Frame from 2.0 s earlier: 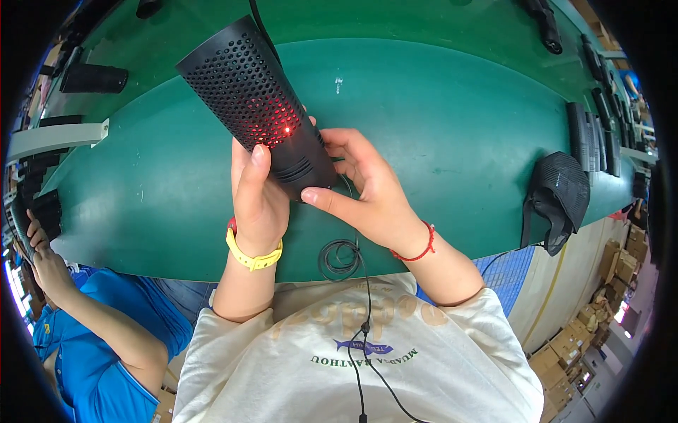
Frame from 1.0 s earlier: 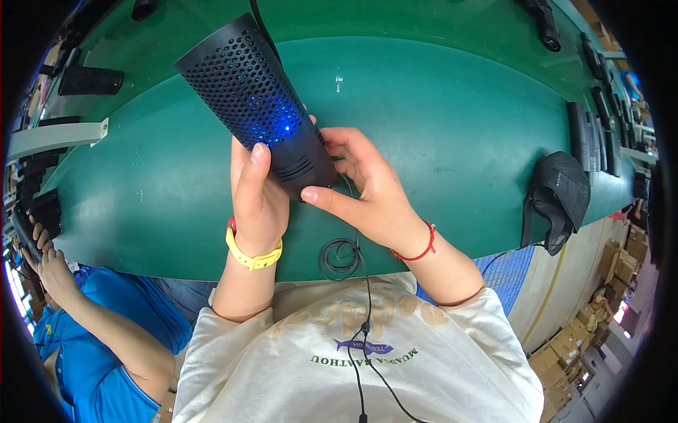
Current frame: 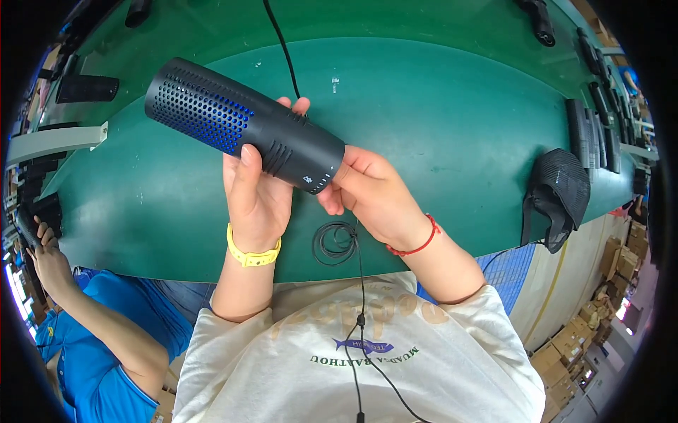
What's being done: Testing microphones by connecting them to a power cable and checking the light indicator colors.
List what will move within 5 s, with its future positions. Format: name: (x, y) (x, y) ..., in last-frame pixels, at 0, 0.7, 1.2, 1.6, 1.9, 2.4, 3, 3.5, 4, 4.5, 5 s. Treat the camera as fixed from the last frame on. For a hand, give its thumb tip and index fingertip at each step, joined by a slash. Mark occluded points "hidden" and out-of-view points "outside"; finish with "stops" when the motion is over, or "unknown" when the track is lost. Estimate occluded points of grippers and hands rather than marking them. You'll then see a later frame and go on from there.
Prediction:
black perforated microphone: (246, 125) (248, 125) (255, 128) (256, 128) (255, 129) (257, 129) (255, 128) (246, 137) (232, 162) (259, 218) (227, 199)
black USB power cable: (285, 48) (285, 48) (285, 48) (285, 48) (285, 48) (285, 48) (285, 48) (285, 48) (285, 48) outside (120, 123)
left hand: (240, 141)/(267, 98) (250, 144)/(265, 99) (267, 144)/(266, 101) (255, 137)/(267, 101) (246, 132)/(268, 101) unknown
right hand: (327, 165)/(314, 173) (333, 181)/(333, 175) (349, 166)/(351, 169) (343, 163)/(343, 163) (341, 163)/(339, 162) (338, 162)/(339, 162) (337, 165)/(336, 163) (328, 177)/(333, 178) (361, 148)/(354, 152) (406, 125)/(402, 148) (309, 202)/(326, 202)

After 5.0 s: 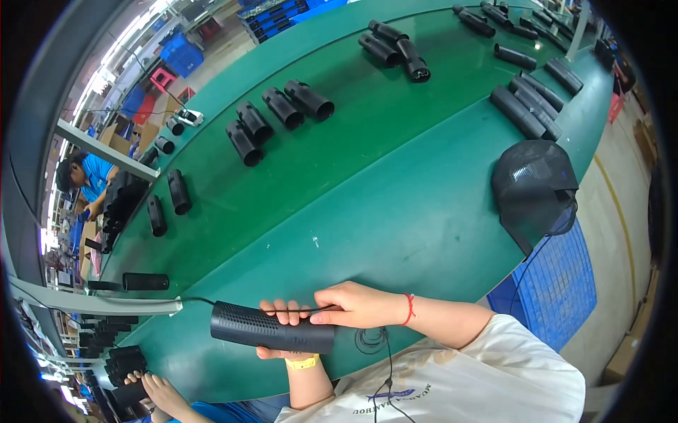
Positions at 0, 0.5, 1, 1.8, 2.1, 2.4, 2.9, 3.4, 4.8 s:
black perforated microphone: (271, 329) (266, 328) (194, 246) (183, 239) stops
black perforated microphone: (245, 143) (245, 143) (245, 143) (245, 143) (238, 143) (250, 178) (277, 288) (267, 283) (259, 287)
black USB power cable: (201, 300) (185, 241) (235, 204) (224, 180) (229, 186) (289, 215) (228, 199) (223, 229) (315, 214)
left hand: (261, 350)/(270, 312) (245, 349)/(268, 325) (204, 241)/(191, 232) (255, 182)/(228, 165) (256, 166)/(243, 154) (238, 207)/(225, 195) (271, 296)/(229, 288) (270, 296)/(272, 266) (261, 296)/(271, 268)
right hand: (320, 319)/(334, 316) (328, 334)/(344, 331) (344, 268)/(346, 275) (343, 266)/(336, 260) (342, 268)/(337, 263) (344, 262)/(340, 254) (338, 272)/(333, 263) (332, 293)/(329, 286) (342, 261)/(335, 265)

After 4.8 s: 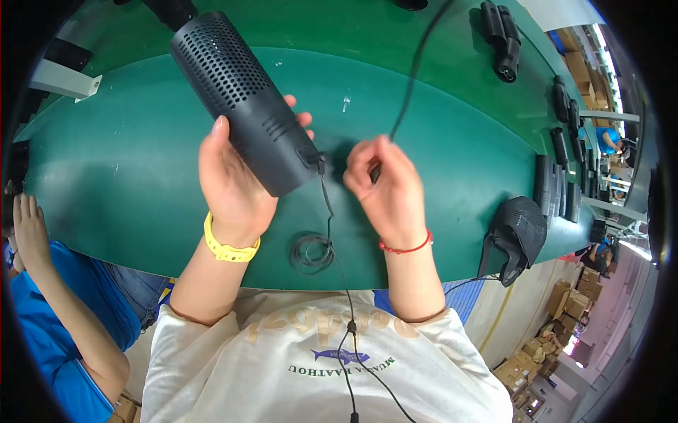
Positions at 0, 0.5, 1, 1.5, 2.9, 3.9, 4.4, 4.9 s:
black perforated microphone: (246, 104) (289, 111) (276, 119) (265, 130) (281, 109) (285, 111) stops
black USB power cable: (411, 79) (455, 106) (481, 122) (482, 119) (327, 55) stops
left hand: (231, 121)/(270, 89) (284, 141)/(305, 107) (292, 179)/(302, 110) (304, 204)/(303, 112) (252, 142)/(294, 110) (309, 172)/(303, 106) (312, 175)/(306, 110) (312, 174)/(306, 112)
right hand: (369, 151)/(355, 148) (371, 171)/(367, 166) (357, 189)/(364, 171) (348, 200)/(352, 185) (326, 197)/(325, 151) unknown

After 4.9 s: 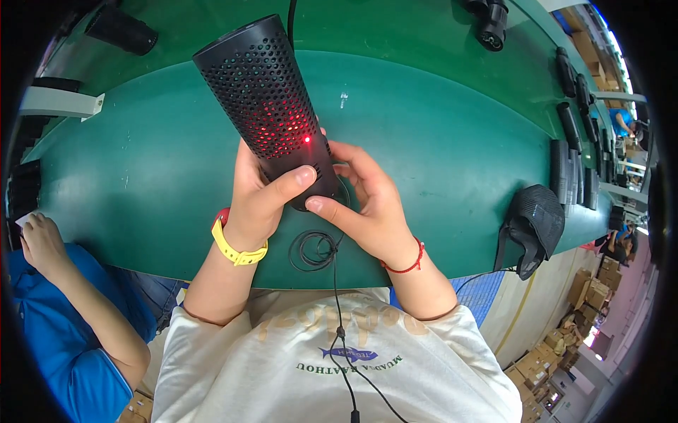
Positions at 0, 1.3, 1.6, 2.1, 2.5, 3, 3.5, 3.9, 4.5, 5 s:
black perforated microphone: (269, 113) (243, 110) (245, 117) (245, 119) (247, 119) (248, 119) stops
left hand: (303, 172)/(295, 110) (280, 157)/(265, 98) (284, 163)/(273, 94) stops

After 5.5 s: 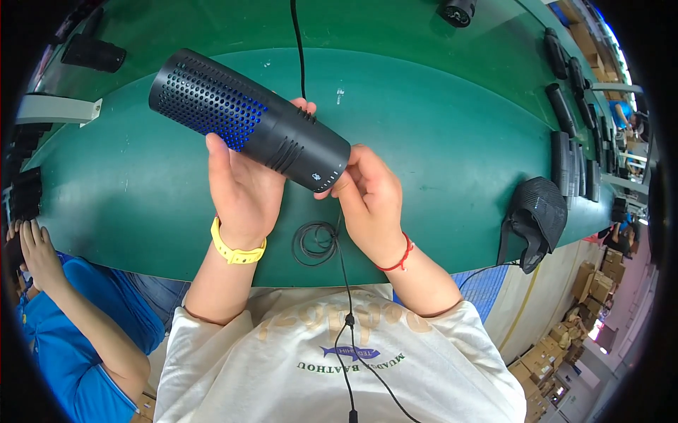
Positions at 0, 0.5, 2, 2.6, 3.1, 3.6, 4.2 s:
black perforated microphone: (250, 121) (250, 127) (242, 165) (253, 204) (242, 179) (226, 185) (232, 188)
black USB power cable: (300, 49) (300, 49) (300, 49) (477, 108) (273, 70) (390, 124) (394, 133)
left hand: (212, 133)/(275, 92) (189, 141)/(263, 92) (183, 194)/(274, 122) (184, 249)/(298, 214) (160, 201)/(255, 152) (148, 202)/(234, 158) (154, 225)/(250, 172)
right hand: (336, 174)/(336, 171) (332, 168)/(318, 169) (370, 139)/(347, 136) (446, 132)/(438, 133) (333, 178)/(330, 185) (335, 193)/(335, 183) (336, 212)/(337, 199)

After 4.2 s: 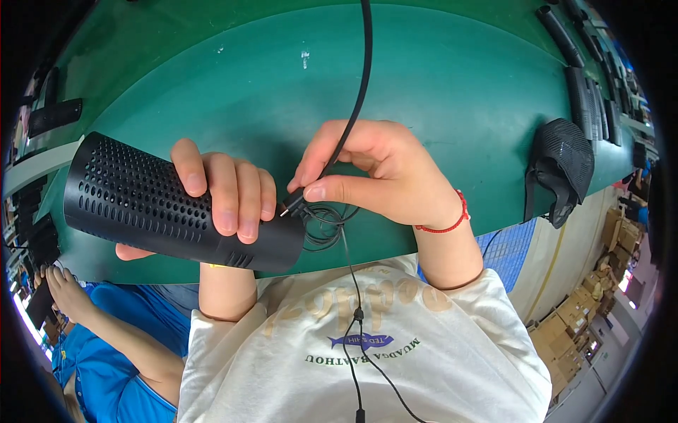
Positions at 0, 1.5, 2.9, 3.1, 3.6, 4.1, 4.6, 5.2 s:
black perforated microphone: (182, 206) (185, 209) (186, 236) (190, 235) (196, 256) (235, 286) (153, 164) (184, 147)
black USB power cable: (363, 90) (336, 92) (284, 76) (261, 62) (208, 40) stops
left hand: (126, 260)/(187, 189) (147, 300)/(213, 183) (164, 330)/(198, 180) (176, 329)/(196, 179) (201, 357)/(179, 204) (289, 361)/(230, 255) (169, 213)/(155, 106) (201, 198)/(182, 97)
right hand: (316, 196)/(311, 183) (308, 194)/(305, 167) (300, 187)/(299, 177) (293, 204)/(297, 178) (273, 223)/(264, 150) (274, 212)/(265, 169) (298, 139)/(309, 94) (305, 166)/(301, 158)

